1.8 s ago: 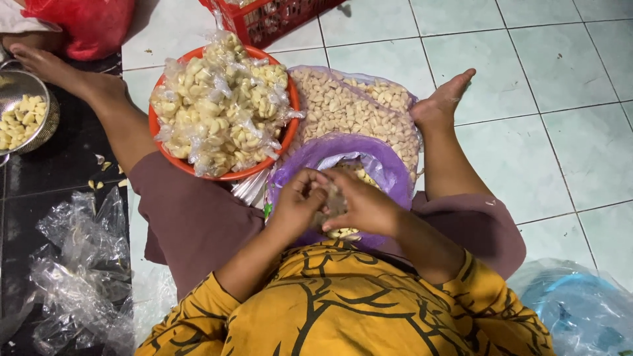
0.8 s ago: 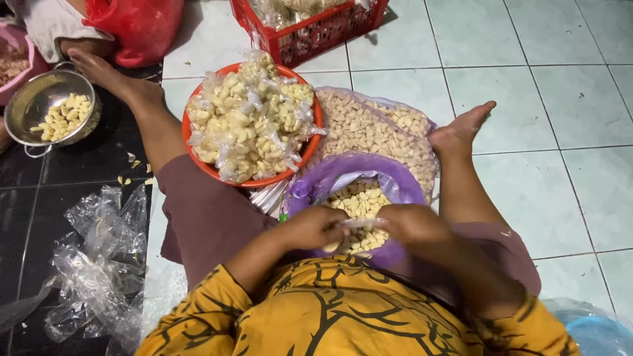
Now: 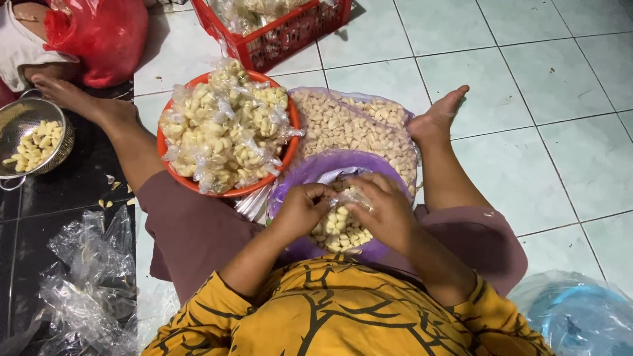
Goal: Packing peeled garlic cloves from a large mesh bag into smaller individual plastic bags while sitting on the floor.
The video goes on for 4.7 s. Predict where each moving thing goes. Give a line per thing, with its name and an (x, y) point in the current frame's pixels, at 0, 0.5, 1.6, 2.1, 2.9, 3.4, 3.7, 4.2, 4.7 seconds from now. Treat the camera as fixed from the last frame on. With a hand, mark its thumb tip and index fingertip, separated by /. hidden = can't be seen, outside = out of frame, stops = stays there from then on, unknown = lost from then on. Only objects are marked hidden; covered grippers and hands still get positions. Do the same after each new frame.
small clear plastic bag of garlic: (342, 212) (335, 201) (331, 218) (320, 216) hidden hidden hidden hidden hidden
small clear plastic bag: hidden hidden hidden hidden hidden (276, 205) (279, 205) (299, 223) (329, 210)
flat clear plastic bags: hidden hidden hidden hidden hidden (273, 203) (276, 204) (249, 215) (236, 223)
left hand: (330, 206)/(337, 199) (326, 205)/(330, 197) (326, 214)/(331, 200) (317, 205)/(317, 199) (262, 202)/(261, 206) (300, 227)/(293, 231) (299, 237)/(300, 237) (199, 183)/(195, 205) (178, 199)/(162, 219)
right hand: (350, 206)/(349, 188) (334, 209)/(339, 205) (329, 219)/(332, 219) (334, 201)/(338, 197) (341, 216)/(342, 209) (314, 236)/(315, 198) (310, 244)/(312, 240) (337, 221)/(336, 220) (364, 191)/(365, 192)

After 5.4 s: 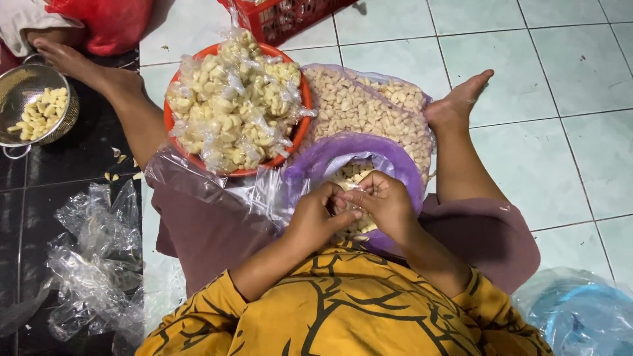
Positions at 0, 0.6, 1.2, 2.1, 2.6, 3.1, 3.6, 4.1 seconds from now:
small clear plastic bag: (346, 196) (359, 195) (356, 201) (350, 201) (337, 201) (339, 216) (334, 198) (334, 195)
left hand: (355, 216)/(344, 201) (350, 214)/(351, 205) (354, 221)/(352, 215) (345, 222)/(342, 205) (332, 199)/(337, 198) (347, 235)/(352, 181) (348, 209)/(329, 167) (344, 214)/(333, 168)
right hand: (345, 194)/(351, 190) (372, 183)/(369, 181) (375, 193)/(370, 193) (367, 206)/(366, 212) (347, 209)/(341, 203) (347, 223)/(340, 220) (344, 226)/(338, 208) (358, 216)/(353, 201)

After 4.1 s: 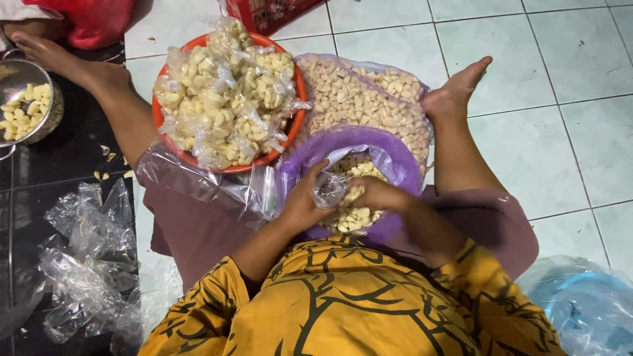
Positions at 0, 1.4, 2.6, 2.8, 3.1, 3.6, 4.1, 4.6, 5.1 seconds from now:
handful of peeled garlic cloves: hidden hidden hidden hidden hidden (354, 175) (333, 187) hidden hidden
left hand: (340, 207)/(327, 161) (354, 214)/(332, 151) (336, 202)/(320, 154) (339, 205)/(324, 157) (341, 206)/(327, 157) (339, 204)/(322, 155) (340, 201)/(320, 153) (338, 200)/(316, 152) (335, 202)/(315, 154)
right hand: (354, 209)/(348, 195) (346, 200)/(333, 184) (357, 173)/(356, 167) (342, 225)/(356, 203) (345, 233)/(347, 210) (353, 195)/(341, 173) (346, 177)/(333, 172) (345, 217)/(345, 210) (346, 186)/(335, 182)

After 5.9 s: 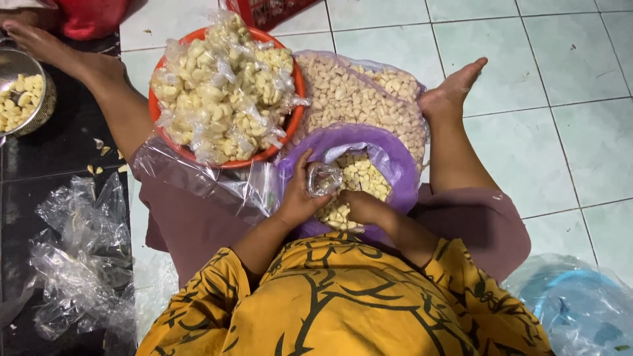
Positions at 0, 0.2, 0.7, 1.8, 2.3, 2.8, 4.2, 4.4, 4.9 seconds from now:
small clear plastic bag: (323, 179) (324, 181) (327, 185) (358, 180) (342, 207) (339, 219) (346, 210) (347, 207) (351, 217)
left hand: (333, 195)/(310, 148) (334, 200)/(312, 152) (334, 202)/(314, 155) (340, 201)/(339, 205) (332, 195)/(328, 190) (345, 191)/(349, 187) (346, 200)/(349, 202) (349, 198)/(345, 204) (355, 206)/(357, 210)
right hand: (348, 221)/(347, 212) (359, 196)/(357, 195) (342, 178)/(335, 172) (397, 180)/(394, 166) (379, 208)/(381, 216) (368, 186)/(361, 188) (354, 199)/(355, 199) (355, 201)/(355, 205) (363, 188)/(366, 192)

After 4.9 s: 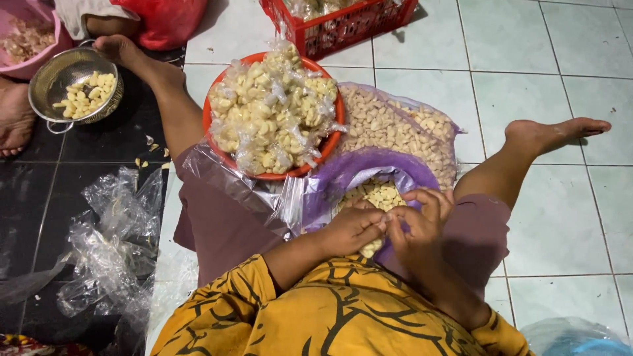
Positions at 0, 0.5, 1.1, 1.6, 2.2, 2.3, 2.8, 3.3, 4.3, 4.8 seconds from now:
small clear plastic bag: (374, 237) (256, 99) hidden hidden hidden hidden hidden hidden hidden hidden
small clear plastic bag: hidden hidden (312, 213) (333, 205) (359, 192) (371, 190) (362, 208) (370, 212) (378, 222) (378, 217)
left hand: (379, 227)/(380, 232) (270, 100)/(248, 71) (338, 181)/(335, 158) (341, 202)/(343, 203) (184, 161)/(187, 163) (193, 186)/(179, 176) (379, 240)/(384, 192) (376, 226)/(373, 215) (375, 230)/(372, 221) (368, 221)/(371, 213)
right hand: (389, 211)/(391, 215) (404, 203)/(404, 189) (337, 212)/(335, 210) (350, 214)/(364, 216) (415, 200)/(414, 195) (427, 200)/(432, 187) (391, 219)/(378, 214) (376, 223)/(386, 219) (395, 218)/(390, 219) (397, 218)/(392, 215)

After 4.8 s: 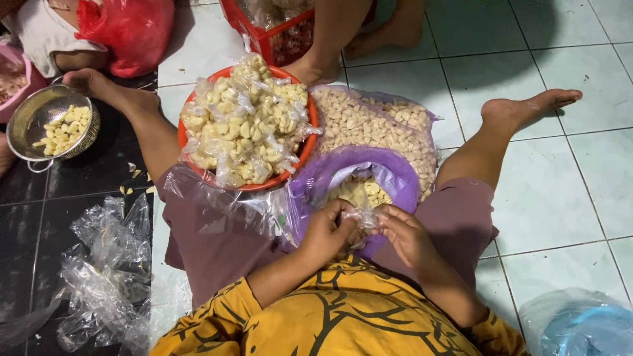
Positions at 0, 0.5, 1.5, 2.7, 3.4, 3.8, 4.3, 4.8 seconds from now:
small clear plastic bag: (362, 218) (349, 209) (349, 228) (333, 220) (342, 208) (342, 208) (330, 207) (336, 212)
left hand: (352, 222)/(354, 215) (351, 212)/(357, 209) (354, 263)/(351, 192) (342, 238)/(327, 187) (353, 227)/(335, 177) (351, 223)/(324, 171) (341, 220)/(309, 171) (345, 230)/(324, 179)
right hand: (381, 216)/(376, 214) (363, 220)/(358, 216) (353, 247)/(354, 238) (340, 218)/(338, 207) (351, 216)/(342, 198) (357, 196)/(344, 192) (335, 239)/(342, 206) (359, 210)/(353, 194)

